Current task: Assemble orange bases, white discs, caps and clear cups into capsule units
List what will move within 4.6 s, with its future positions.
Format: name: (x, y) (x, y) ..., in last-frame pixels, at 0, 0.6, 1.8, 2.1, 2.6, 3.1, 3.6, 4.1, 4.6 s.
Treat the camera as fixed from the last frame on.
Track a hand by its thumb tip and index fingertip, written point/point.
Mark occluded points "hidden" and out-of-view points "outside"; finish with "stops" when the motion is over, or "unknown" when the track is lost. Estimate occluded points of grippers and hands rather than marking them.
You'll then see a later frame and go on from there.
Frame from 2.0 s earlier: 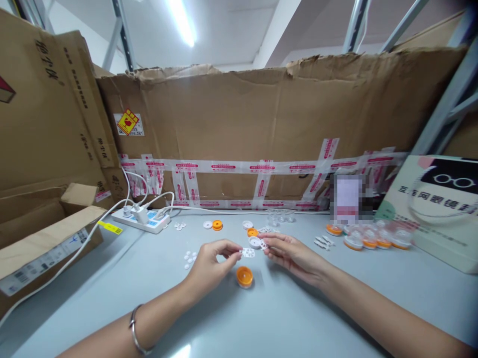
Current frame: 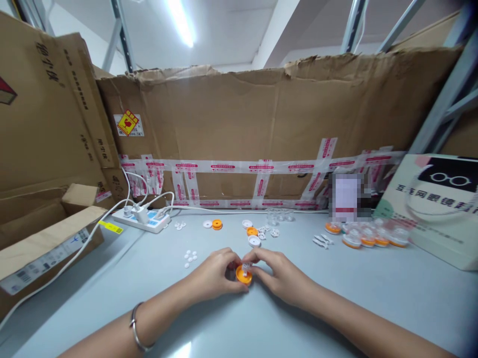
orange round base: (243, 275) (243, 278) (239, 254) (237, 252) (239, 252) (238, 250) (238, 249) (237, 250) (238, 255)
clear plastic cup: hidden hidden hidden (270, 215) (244, 241) (240, 240) (239, 240) (239, 240) (240, 244)
left hand: (248, 291)/(244, 274) (246, 289)/(243, 279) (244, 258)/(244, 252) (243, 257)/(241, 248) (246, 258)/(246, 249) (244, 256)/(247, 248) (244, 255)/(248, 248) (245, 254)/(249, 247) (242, 259)/(248, 257)
right hand: (250, 269)/(243, 270) (248, 273)/(242, 286) (272, 213)/(278, 211) (266, 215)/(275, 211) (249, 237)/(254, 227) (243, 239)/(243, 230) (244, 239)/(239, 228) (241, 237)/(235, 234) (248, 239)/(232, 239)

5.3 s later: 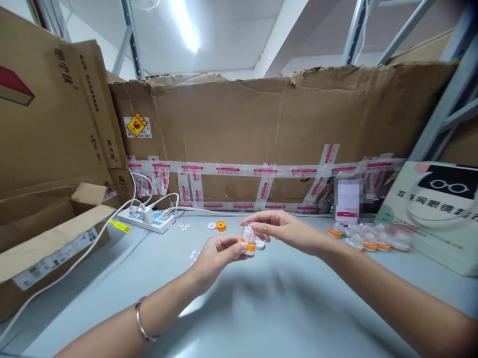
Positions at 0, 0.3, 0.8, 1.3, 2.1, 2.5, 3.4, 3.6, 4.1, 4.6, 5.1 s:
left hand: (248, 247)/(256, 246) (250, 244)/(254, 243) (252, 249)/(257, 246) (256, 253)/(259, 250) (253, 249)/(257, 246) (254, 249)/(257, 245) (252, 248)/(257, 244) (252, 248)/(256, 245) (251, 249)/(255, 246) (252, 251)/(256, 248) (253, 253)/(256, 251)
right hand: (251, 226)/(241, 229) (245, 228)/(244, 230) (251, 235)/(241, 235) (247, 243)/(250, 244) (252, 234)/(242, 232) (249, 236)/(249, 237) (248, 231)/(242, 227) (247, 229)/(249, 231) (247, 235)/(244, 235) (252, 241)/(243, 231) (250, 237)/(250, 241)

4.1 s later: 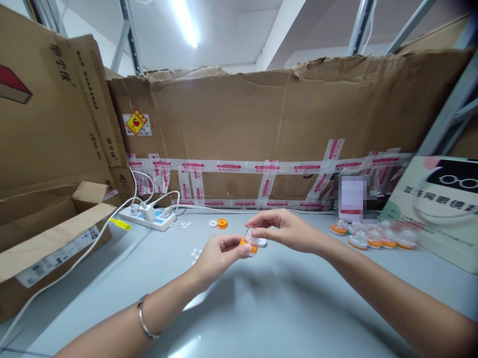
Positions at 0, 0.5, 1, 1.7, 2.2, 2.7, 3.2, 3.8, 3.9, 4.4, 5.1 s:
orange round base: (249, 247) (248, 246) (249, 250) (250, 249) (246, 242) (245, 244) (290, 225) (336, 233) stops
clear plastic cup: (251, 237) (251, 236) (252, 241) (252, 240) (248, 232) (246, 234) (293, 217) (337, 226) (335, 229) (331, 225) (334, 226)
left hand: (252, 247)/(256, 244) (253, 249)/(257, 246) (254, 251)/(257, 250) (255, 250)/(257, 248) (248, 244)/(251, 241) (248, 245)/(253, 243) (246, 239)/(247, 236) (253, 252)/(257, 251) (254, 253)/(257, 251) (252, 253)/(256, 251) (196, 220)/(200, 224)
right hand: (248, 233)/(245, 233) (252, 240)/(244, 229) (251, 236)/(250, 239) (251, 238)/(253, 239) (249, 228)/(245, 223) (246, 229)/(237, 231) (291, 218)/(290, 215) (332, 230)/(333, 229) (328, 231)/(330, 230) (327, 223)/(328, 222) (301, 220)/(304, 229)

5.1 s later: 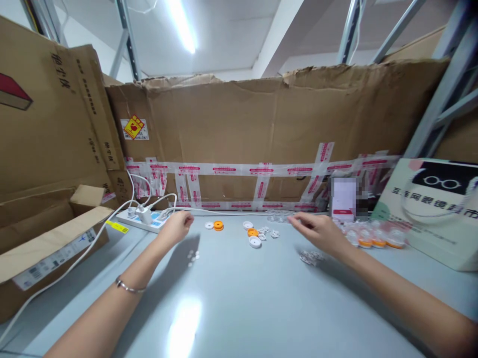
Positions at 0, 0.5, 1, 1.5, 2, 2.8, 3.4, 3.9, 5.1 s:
orange round base: (218, 225) (218, 225) (218, 225) (218, 225) (219, 226) (217, 224) (242, 276) (242, 275) (245, 269)
white disc with stem: hidden (189, 222) (243, 270) (242, 274) (242, 274) (242, 274) hidden hidden hidden
left hand: (191, 221)/(195, 225) (192, 224)/(195, 227) (241, 273)/(248, 275) (205, 229)/(212, 229) (215, 230)/(219, 232) (221, 230)/(222, 222) (247, 292)/(251, 271) (159, 252)/(164, 252) (238, 265)/(240, 266)
right hand: (290, 220)/(294, 229) (277, 244)/(282, 256) (265, 258)/(269, 268) (265, 259)/(271, 272) (263, 260)/(270, 275) (265, 262)/(269, 274) (263, 266)/(265, 279) (242, 288)/(239, 272) (242, 277)/(237, 274)

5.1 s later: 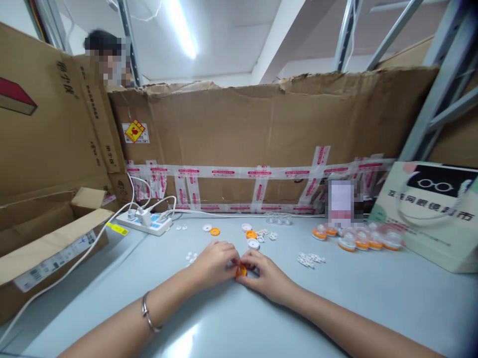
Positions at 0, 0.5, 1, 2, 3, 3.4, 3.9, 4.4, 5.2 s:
small white disc: hidden hidden hidden hidden hidden hidden hidden (220, 256) (237, 269)
left hand: (235, 266)/(237, 268) (235, 269)/(239, 271) (236, 267)/(237, 272) (236, 268)/(242, 271) (234, 275)/(240, 279) (219, 249)/(221, 255) (193, 257)/(197, 257) (214, 260)/(220, 262) (236, 279)/(239, 279)
right hand: (239, 278)/(235, 275) (239, 278)/(235, 275) (238, 278)/(232, 272) (242, 275)/(241, 270) (242, 276)/(240, 278) (243, 274)/(242, 272) (242, 274)/(241, 268) stops

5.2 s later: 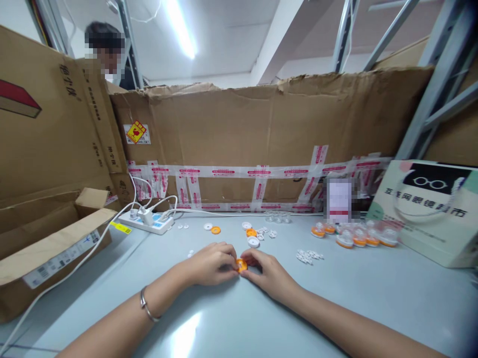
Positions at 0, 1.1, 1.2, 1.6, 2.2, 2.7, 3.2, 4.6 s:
small white disc: hidden hidden hidden hidden (195, 256) (243, 252) (245, 260) (246, 258)
left hand: (237, 274)/(240, 274) (198, 256)/(205, 261) (199, 255)/(206, 260) (206, 253)/(211, 259) (190, 266)/(193, 261) (237, 254)/(240, 257) (244, 275)/(242, 260) (245, 266)/(246, 256)
right hand: (242, 271)/(240, 264) (246, 260)/(246, 255) (247, 258)/(247, 255) (249, 256)/(247, 255) (251, 253)/(248, 253) (246, 259)/(242, 255) (248, 261)/(242, 265) (244, 265)/(247, 251)

